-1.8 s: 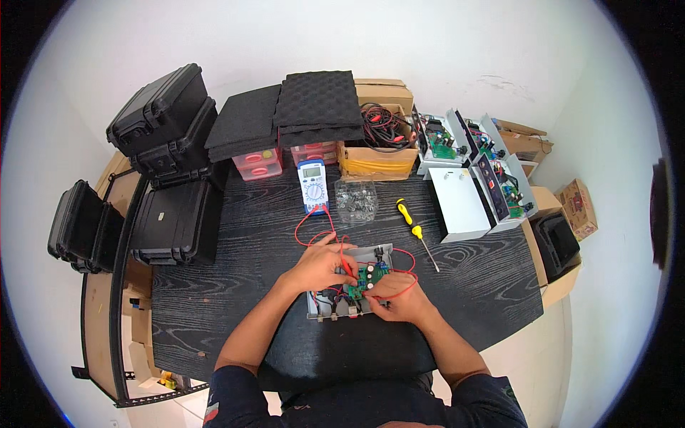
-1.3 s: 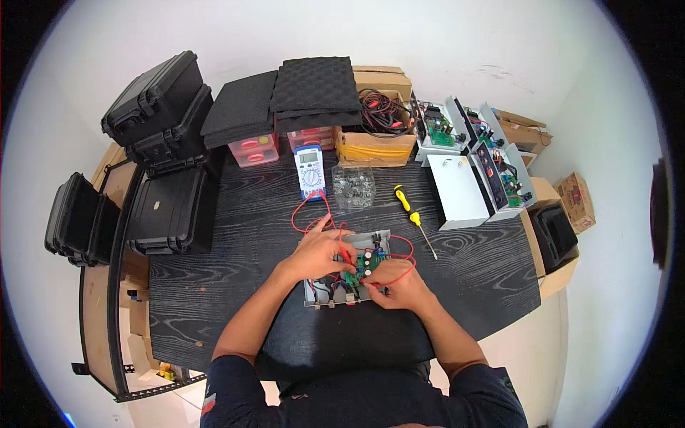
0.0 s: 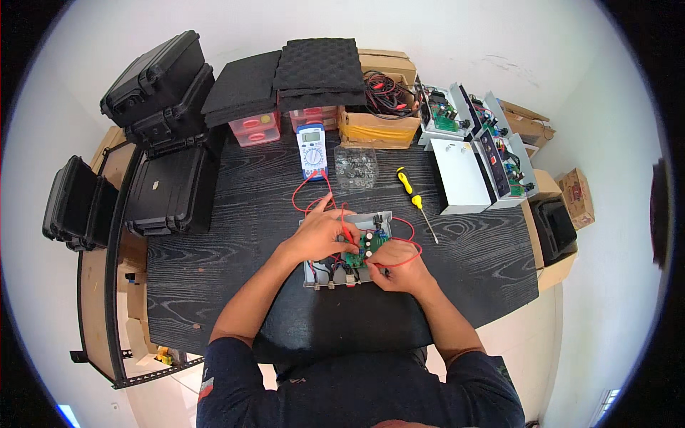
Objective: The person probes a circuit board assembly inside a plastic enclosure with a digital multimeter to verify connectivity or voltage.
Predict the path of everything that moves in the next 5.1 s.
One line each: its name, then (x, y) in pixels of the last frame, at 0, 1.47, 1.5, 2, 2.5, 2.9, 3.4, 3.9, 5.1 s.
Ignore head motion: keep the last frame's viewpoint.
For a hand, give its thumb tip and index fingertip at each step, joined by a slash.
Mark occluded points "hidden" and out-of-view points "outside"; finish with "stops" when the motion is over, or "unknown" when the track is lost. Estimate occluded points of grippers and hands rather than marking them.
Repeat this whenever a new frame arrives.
red multimeter probe: (348, 234) (350, 226) (349, 221) (298, 183) (300, 187) (305, 186) (306, 191) (301, 195) (301, 195)
red multimeter probe: (381, 265) (384, 249) (387, 244) (386, 180) (375, 185) stops
light grey enclosure cover: (461, 175) (461, 175) (461, 175) (461, 175) (461, 175) (462, 176) (463, 166) (384, 259) (355, 231)
left hand: (354, 252)/(353, 245) (356, 241)/(359, 229) (356, 235)/(359, 222) (299, 181)/(302, 169) (302, 191)/(310, 179) (304, 188)/(307, 174) (302, 188)/(304, 179) (343, 245)/(341, 205) (311, 235)/(306, 217)
right hand: (372, 265)/(374, 265) (378, 249)/(380, 247) (383, 241)/(385, 240) (387, 168)/(391, 170) (389, 163)/(391, 158) (437, 179)/(466, 161) (449, 187)/(474, 158) (415, 287)/(376, 228) (395, 230)/(395, 208)

